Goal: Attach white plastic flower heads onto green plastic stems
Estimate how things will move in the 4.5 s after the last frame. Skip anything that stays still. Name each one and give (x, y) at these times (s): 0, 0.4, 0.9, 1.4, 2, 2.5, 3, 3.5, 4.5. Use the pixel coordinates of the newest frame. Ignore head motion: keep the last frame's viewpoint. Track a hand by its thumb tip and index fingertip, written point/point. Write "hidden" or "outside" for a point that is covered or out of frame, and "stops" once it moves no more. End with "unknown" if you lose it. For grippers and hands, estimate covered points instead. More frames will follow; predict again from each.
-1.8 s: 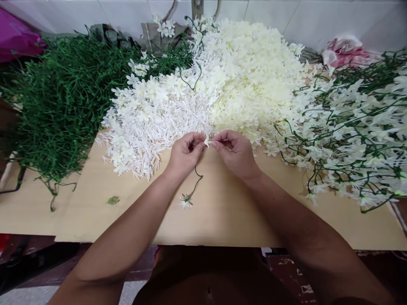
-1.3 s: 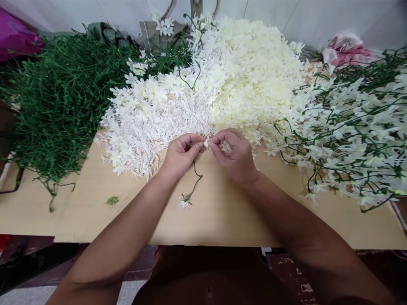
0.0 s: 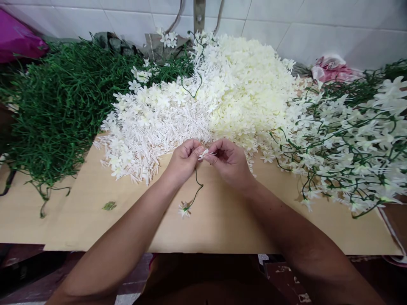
green stem with white flower: (200, 187) (200, 187) (200, 187) (200, 187) (200, 187) (200, 187) (212, 179) (191, 176) (187, 175)
left hand: (211, 146)/(200, 155) (208, 143)/(200, 154) (209, 142)/(199, 153) (201, 144)/(195, 152) (196, 141)/(192, 150) (200, 144)/(195, 152) (199, 164)/(198, 166) (205, 158)/(203, 156) (209, 151)/(199, 158)
right hand: (202, 156)/(210, 155) (208, 147)/(209, 154) (200, 156)/(206, 163) (197, 157)/(212, 158) (207, 153)/(208, 148) (204, 153)/(211, 153) (204, 155)/(211, 154) (209, 152)/(213, 152) (202, 158)/(212, 154)

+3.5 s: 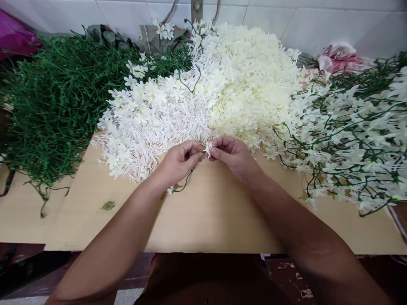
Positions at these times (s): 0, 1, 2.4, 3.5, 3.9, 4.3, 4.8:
green stem with white flower: (189, 175) (186, 175) (186, 176) (182, 178) (175, 185) stops
white plastic flower head: (208, 149) (208, 151) (208, 153) (207, 155) (207, 162) (207, 161) (204, 161)
left hand: (205, 156)/(203, 154) (209, 149)/(199, 156) (206, 153)/(200, 163) (208, 153)/(201, 165) (203, 159)/(199, 169) stops
right hand: (209, 150)/(213, 150) (201, 156)/(212, 152) (202, 159)/(212, 156) (204, 157)/(214, 156) (201, 169)/(211, 163) (200, 167)/(210, 163) (197, 167)/(211, 163)

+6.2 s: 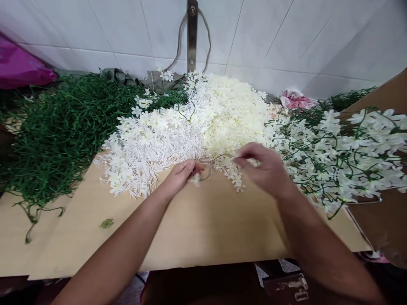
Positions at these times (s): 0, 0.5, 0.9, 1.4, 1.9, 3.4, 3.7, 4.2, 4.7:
white plastic flower head: hidden hidden hidden (207, 133) (195, 159) (193, 164) (197, 160) (196, 164) (202, 162)
bare green plastic stem: (189, 119) (189, 119) (189, 119) (189, 119) (189, 119) (189, 119) (189, 119) (189, 119) (193, 111)
left hand: (200, 161)/(202, 171) (203, 169)/(206, 175) (202, 171)/(203, 179) (202, 170)/(205, 177) (198, 162)/(194, 155) (195, 159)/(192, 163) (199, 160)/(192, 159) (201, 162)/(193, 161) (192, 114)/(190, 115)

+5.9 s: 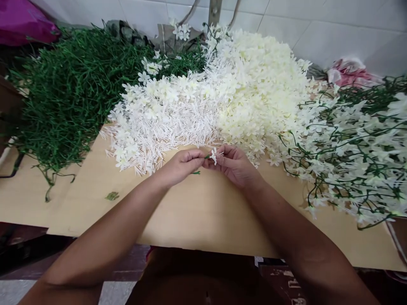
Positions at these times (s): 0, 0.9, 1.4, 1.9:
white plastic flower head: (214, 156) (213, 160) (209, 161) (207, 163)
bare green plastic stem: (201, 163) (199, 170) stops
left hand: (208, 161)/(208, 167) (212, 162)/(205, 171) (214, 156)/(200, 170) (215, 158)/(200, 169)
right hand: (216, 156)/(219, 157) (212, 161)/(218, 161) (206, 162)/(213, 162) (201, 166)/(212, 164)

